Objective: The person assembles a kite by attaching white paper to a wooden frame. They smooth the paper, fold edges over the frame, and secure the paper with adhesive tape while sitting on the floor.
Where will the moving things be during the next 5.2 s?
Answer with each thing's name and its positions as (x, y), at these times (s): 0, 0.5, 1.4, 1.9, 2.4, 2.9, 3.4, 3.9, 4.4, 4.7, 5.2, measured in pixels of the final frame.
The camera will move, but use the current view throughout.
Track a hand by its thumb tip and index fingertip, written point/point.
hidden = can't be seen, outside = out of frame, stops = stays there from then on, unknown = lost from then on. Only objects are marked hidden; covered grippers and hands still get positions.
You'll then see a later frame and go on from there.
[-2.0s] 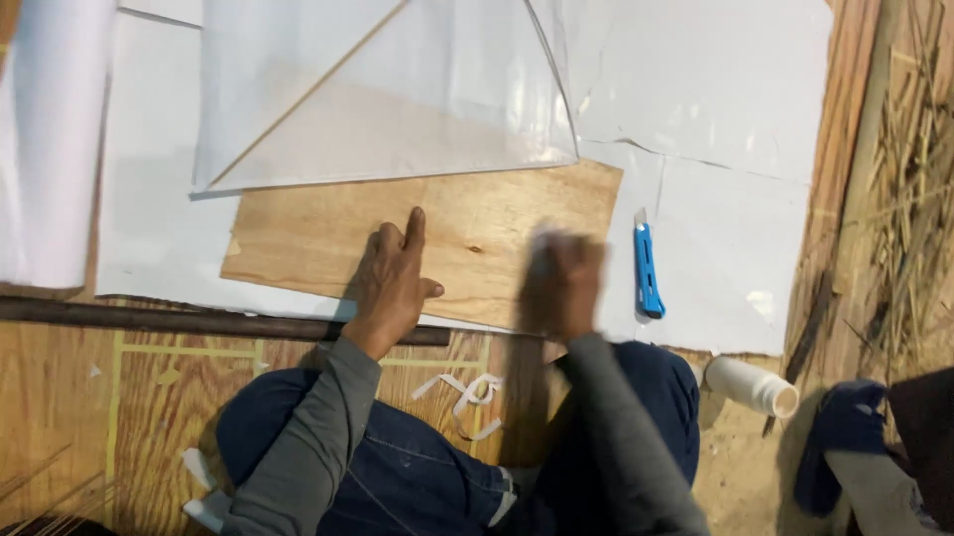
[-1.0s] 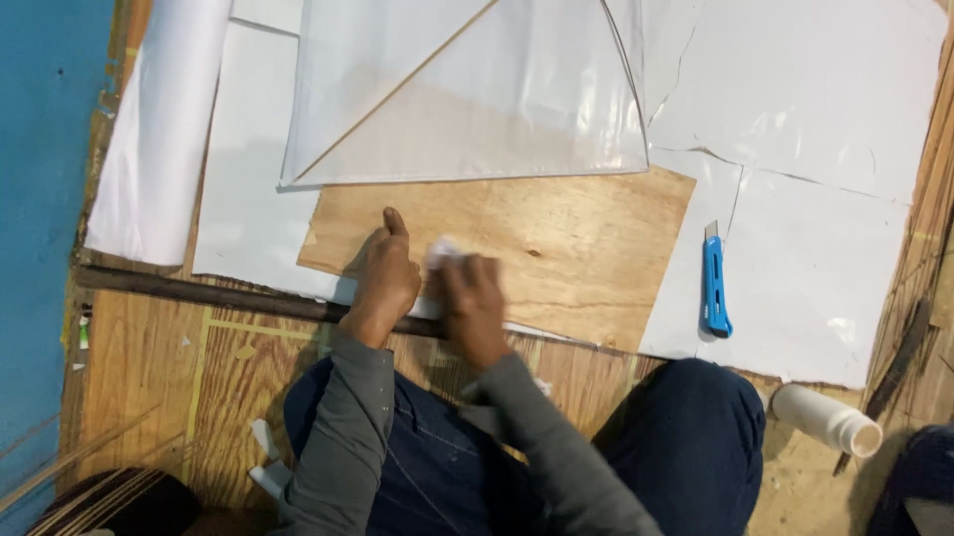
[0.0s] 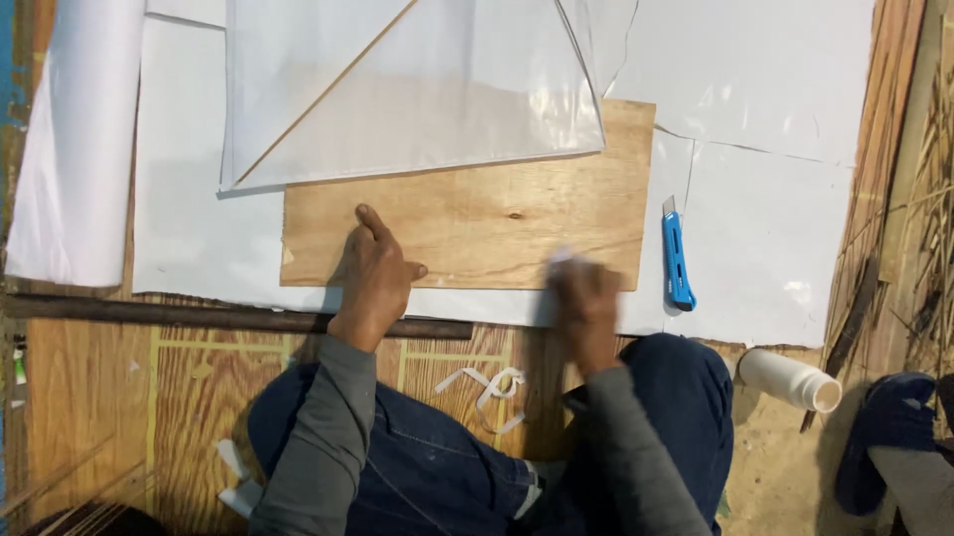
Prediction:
white translucent kite with bamboo frame: (391, 48) (391, 48) (391, 48) (391, 48) (391, 48) (391, 48) (391, 48) (391, 48) (391, 48) (391, 48) (391, 11)
crumpled white wiping cloth: (560, 271) (517, 254) (568, 219) (638, 150) (572, 249) (614, 247) (625, 218) (414, 219) (530, 310) (499, 387) (497, 382)
left hand: (430, 276)/(367, 215) (432, 270)/(368, 210) (425, 265)/(368, 212) (426, 269)/(361, 210) (426, 267)/(366, 209) (415, 275)/(372, 218) (417, 272)/(369, 211) (411, 263)/(367, 203) (414, 271)/(367, 213) (349, 214)/(322, 203) (237, 179)/(222, 177)
right hand: (563, 282)/(565, 274) (517, 250)/(534, 226) (564, 242)/(569, 208) (634, 149)/(639, 147) (552, 269)/(558, 245) (615, 253)/(629, 236) (618, 228)/(641, 218) (406, 249)/(411, 212) (529, 340)/(534, 305) (479, 411)/(505, 370) (510, 398)/(517, 374)

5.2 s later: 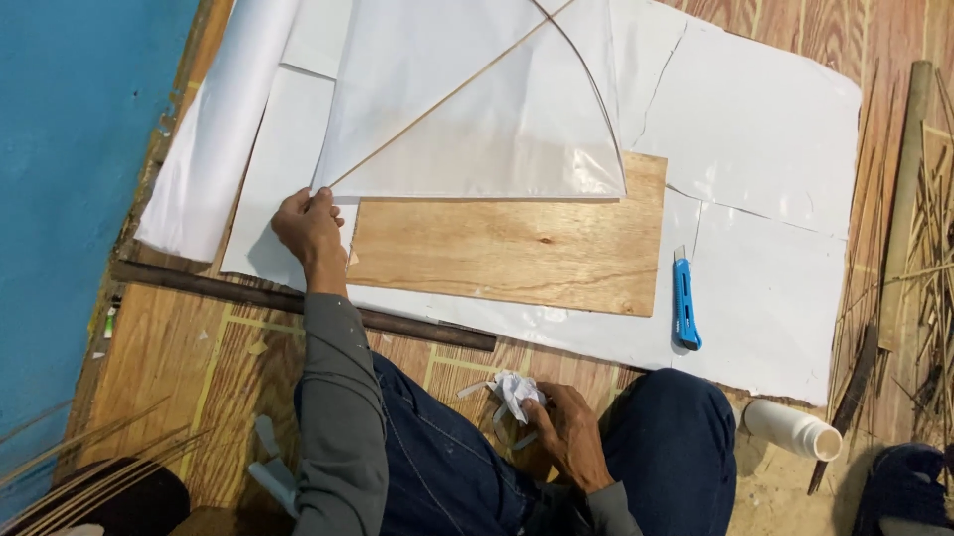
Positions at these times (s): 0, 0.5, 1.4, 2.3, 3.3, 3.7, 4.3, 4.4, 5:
white translucent kite with bamboo frame: (477, 71) (513, 101) (488, 97) (512, 87) (518, 89) (525, 80) (509, 82) (504, 89) (471, 125)
left hand: (324, 191)/(310, 189) (387, 270)/(390, 274) (410, 270)/(368, 257) (389, 271)/(362, 260) (369, 273)/(352, 264) (377, 274)/(359, 263) (373, 282)/(358, 269) (371, 283)/(359, 270) (360, 278)/(347, 273)
right hand: (528, 404)/(535, 386) (552, 380)/(554, 364) (438, 253)/(502, 197) (628, 175)/(695, 159) (658, 185)/(699, 175) (713, 124)/(731, 106) (742, 156)/(716, 154) (719, 200)/(694, 197) (531, 406)/(528, 367)

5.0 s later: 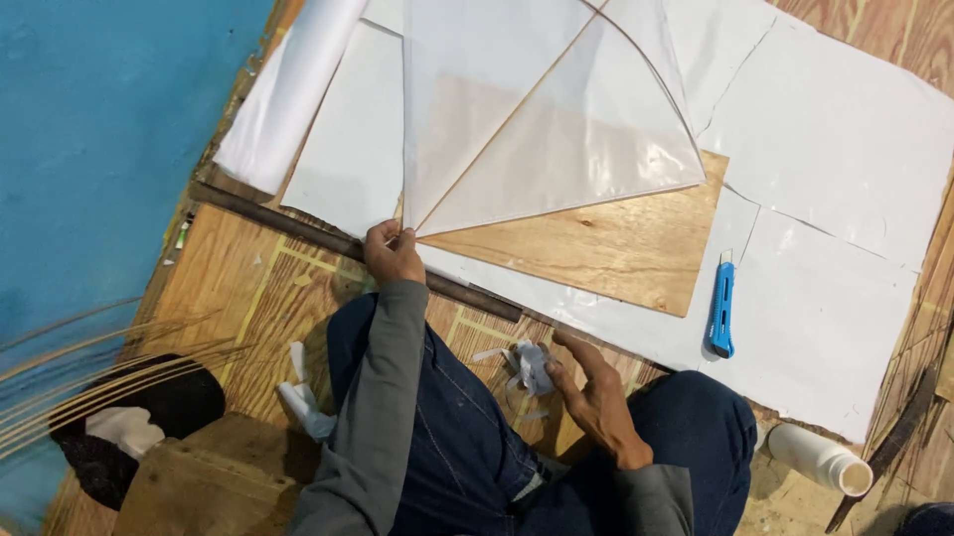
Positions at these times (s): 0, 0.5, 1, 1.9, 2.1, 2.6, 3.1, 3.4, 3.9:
white translucent kite with bamboo frame: (540, 82) (568, 97) (585, 120) (588, 125) (579, 113) (556, 88) (565, 91) (557, 87) (562, 96)
blue utility knife: (723, 307) (723, 307) (723, 307) (723, 307) (723, 307) (723, 307) (726, 291) (703, 302) (653, 304)
left hand: (407, 229)/(396, 222) (500, 273)/(486, 268) (579, 330)/(571, 324) (515, 210)/(509, 217) (519, 211)/(513, 223) (549, 216)/(550, 236) (653, 259)/(651, 252) (666, 261)/(664, 258) (665, 264)/(661, 254)
right hand: (551, 368)/(553, 333) (577, 334)/(585, 316) (584, 323)/(598, 311) (587, 315)/(602, 302) (604, 301)/(621, 290) (688, 269)/(699, 266) (716, 319)/(742, 301) (689, 318)/(691, 306) (643, 322)/(649, 310)

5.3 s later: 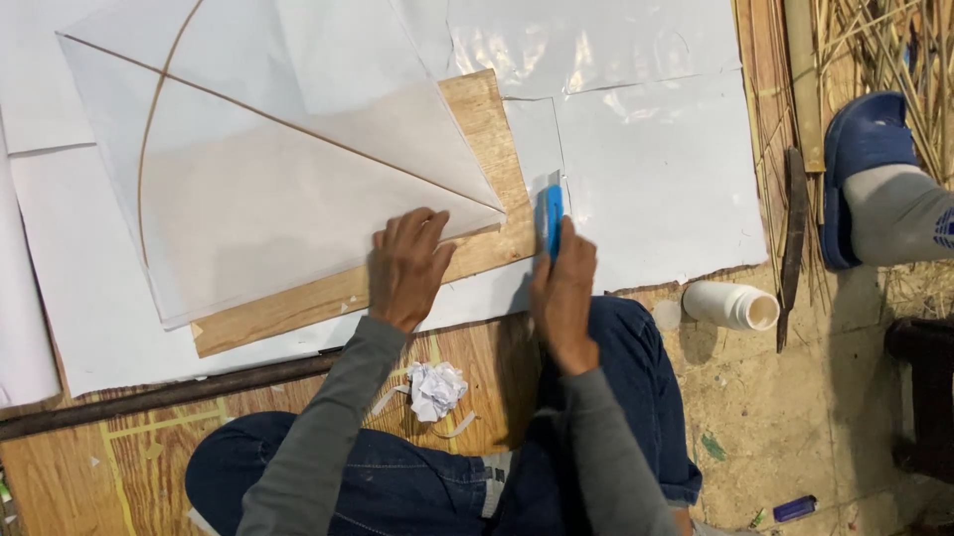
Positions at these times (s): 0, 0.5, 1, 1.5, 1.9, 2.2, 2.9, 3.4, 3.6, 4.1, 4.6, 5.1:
white translucent kite with bamboo frame: (273, 119) (260, 113) (261, 112) (258, 114) (256, 120) (256, 122) (249, 121) (253, 124) (257, 125) stops
left hand: (450, 246)/(447, 217) (447, 246)/(450, 224) (448, 244)/(449, 224) (442, 236)/(440, 234) (440, 228)/(434, 234) (439, 227)/(433, 235) (439, 227)/(432, 234) (413, 243)/(408, 247) (392, 247)/(385, 256) (384, 247)/(376, 261) (383, 247)/(374, 259) (406, 257)/(389, 243)
right hand: (544, 259)/(565, 218) (502, 229)/(482, 185) (507, 220)/(493, 187) (505, 216)/(497, 178) (500, 209)/(514, 157) (517, 208)/(541, 171) (477, 249)/(490, 206) (477, 250)/(489, 208) (478, 249)/(489, 208) (468, 255)/(488, 209) (418, 274)/(436, 219) (436, 277)/(443, 229)

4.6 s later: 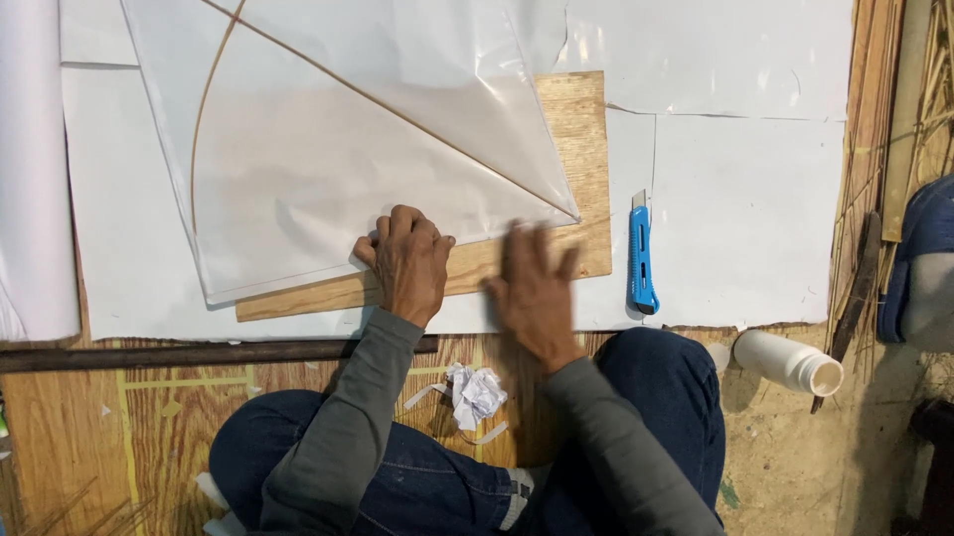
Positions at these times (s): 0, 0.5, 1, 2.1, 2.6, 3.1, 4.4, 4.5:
left hand: (446, 238)/(434, 249) (471, 254)/(456, 236) (484, 231)/(475, 240) (461, 250)/(459, 232) (465, 251)/(464, 242) (453, 233)/(443, 245) (413, 253)/(401, 259) (405, 247)/(391, 253)
right hand: (479, 274)/(507, 219) (495, 279)/(517, 232) (502, 287)/(514, 243) (498, 273)/(512, 233) (573, 224)/(601, 184) (576, 222)/(604, 184) (546, 234)/(578, 190) (547, 234)/(578, 190)

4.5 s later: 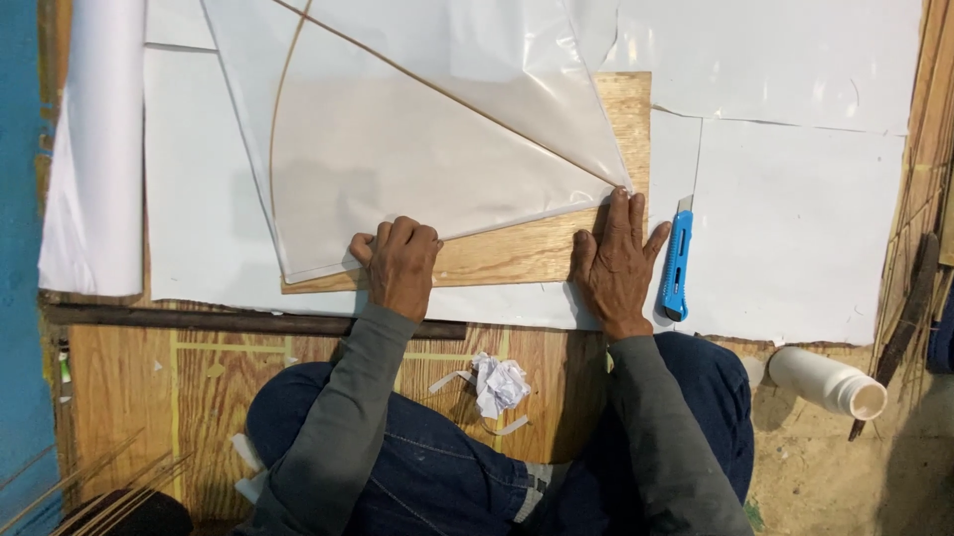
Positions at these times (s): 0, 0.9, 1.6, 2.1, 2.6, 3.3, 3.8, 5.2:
white translucent kite with bamboo frame: (410, 74) (406, 74) (409, 73) (418, 71) (418, 73) (424, 35) stops
left hand: (442, 235)/(427, 240) (428, 233)/(415, 245) (474, 226)/(455, 239) (445, 245)/(434, 252) (426, 245)/(415, 261) (460, 214)/(446, 230) (428, 244)/(419, 258) (392, 263)/(387, 264)
right hand: (582, 231)/(616, 189) (414, 284)/(438, 225) (487, 274)/(507, 220) (476, 272)/(486, 219) (452, 274)/(461, 223) (480, 249)/(484, 192) (473, 249)/(474, 197) (507, 205)/(530, 145)

